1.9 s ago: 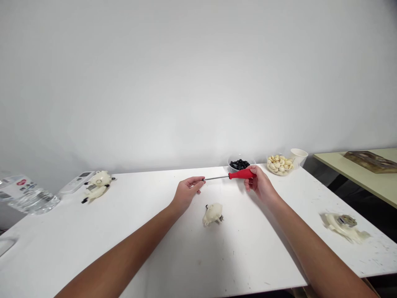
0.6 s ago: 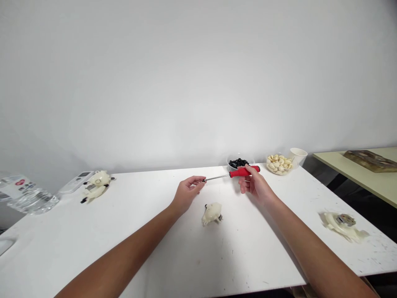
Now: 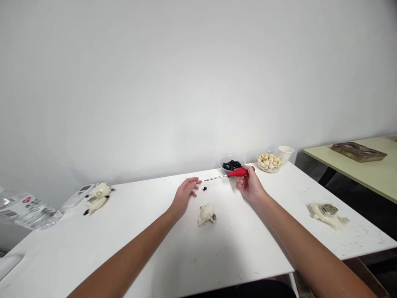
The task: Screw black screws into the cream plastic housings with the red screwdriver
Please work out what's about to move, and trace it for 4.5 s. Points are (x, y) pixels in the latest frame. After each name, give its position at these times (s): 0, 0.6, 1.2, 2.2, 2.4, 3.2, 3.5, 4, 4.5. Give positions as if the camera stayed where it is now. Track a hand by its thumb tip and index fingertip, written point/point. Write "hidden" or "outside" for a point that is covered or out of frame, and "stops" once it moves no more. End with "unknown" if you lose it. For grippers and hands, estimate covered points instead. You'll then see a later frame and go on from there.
red-handled screwdriver: (232, 174) (219, 182) (200, 186) stops
cream plastic housing with motor: (207, 214) (208, 213) (194, 201) (199, 198) (199, 197) (205, 202) (206, 205) stops
small black screw: (205, 189) (205, 189) hidden (206, 189) (206, 191) (208, 197) (205, 198) (204, 196) (204, 193)
left hand: (195, 182)/(199, 180) (210, 217)/(211, 197) (191, 192)/(195, 198) (201, 197)/(195, 195) (202, 199)/(195, 195) (205, 203)/(202, 200) (201, 198)/(208, 193) (201, 201)/(203, 200) (201, 198)/(204, 194)
right hand: (242, 164)/(241, 175) (222, 190)/(216, 180) (209, 201)/(201, 196) (210, 192)/(207, 189) (209, 194)/(207, 191) (210, 202)/(215, 201) (208, 201)/(213, 204) (205, 201)/(206, 200) (205, 195)/(203, 196)

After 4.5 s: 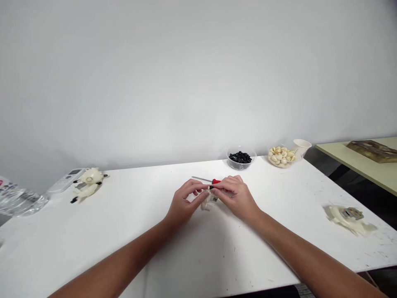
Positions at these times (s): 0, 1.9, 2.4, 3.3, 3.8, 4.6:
red-handled screwdriver: (216, 181) hidden (220, 185) (231, 170) (228, 171) (227, 175)
cream plastic housing with motor: (208, 199) hidden (197, 189) (190, 187) stops
small black screw: (212, 187) hidden (192, 175) stops
right hand: (212, 190)/(210, 191) (249, 175)/(231, 205) (228, 191)/(229, 188) (246, 167)/(244, 162) (243, 169)/(242, 164) (242, 172)/(244, 175)

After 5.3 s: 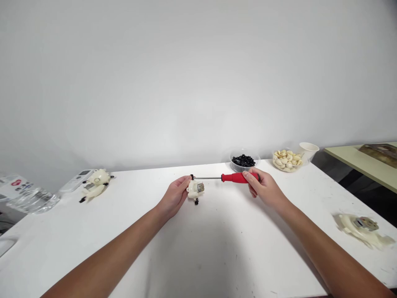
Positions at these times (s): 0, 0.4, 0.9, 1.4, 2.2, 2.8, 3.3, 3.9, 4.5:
red-handled screwdriver: (229, 177) (228, 178) (225, 179) (225, 180) (223, 180) (223, 182) (224, 182) stops
left hand: (193, 177)/(195, 183) (191, 175)/(196, 177) (191, 177)/(199, 180) (194, 191)/(197, 186) (194, 193)/(195, 185) (194, 191)/(194, 184) (195, 195)/(195, 187) stops
right hand: (244, 173)/(250, 182) (241, 174)/(237, 175) (238, 177)/(235, 178) (239, 179)/(245, 188) (238, 181)/(239, 181) (236, 184)/(235, 181) (238, 179)/(241, 185) (237, 178)/(241, 185) (237, 179)/(243, 193)

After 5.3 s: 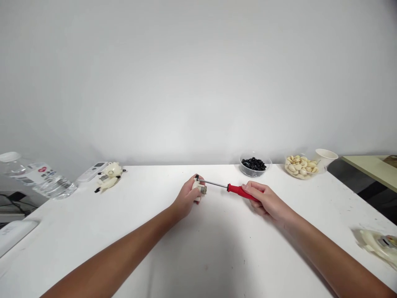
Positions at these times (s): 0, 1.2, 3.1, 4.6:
cream plastic housing with motor: (199, 189) (198, 186) (206, 197) (214, 200)
small black screw: (197, 178) (196, 177) (206, 185) (224, 199)
left hand: (201, 195)/(203, 186) (200, 195)/(201, 187) (206, 186)/(212, 191) (219, 206)/(220, 193)
right hand: (242, 185)/(252, 197) (238, 199)/(238, 200) (241, 192)/(239, 183) (224, 203)/(225, 206)

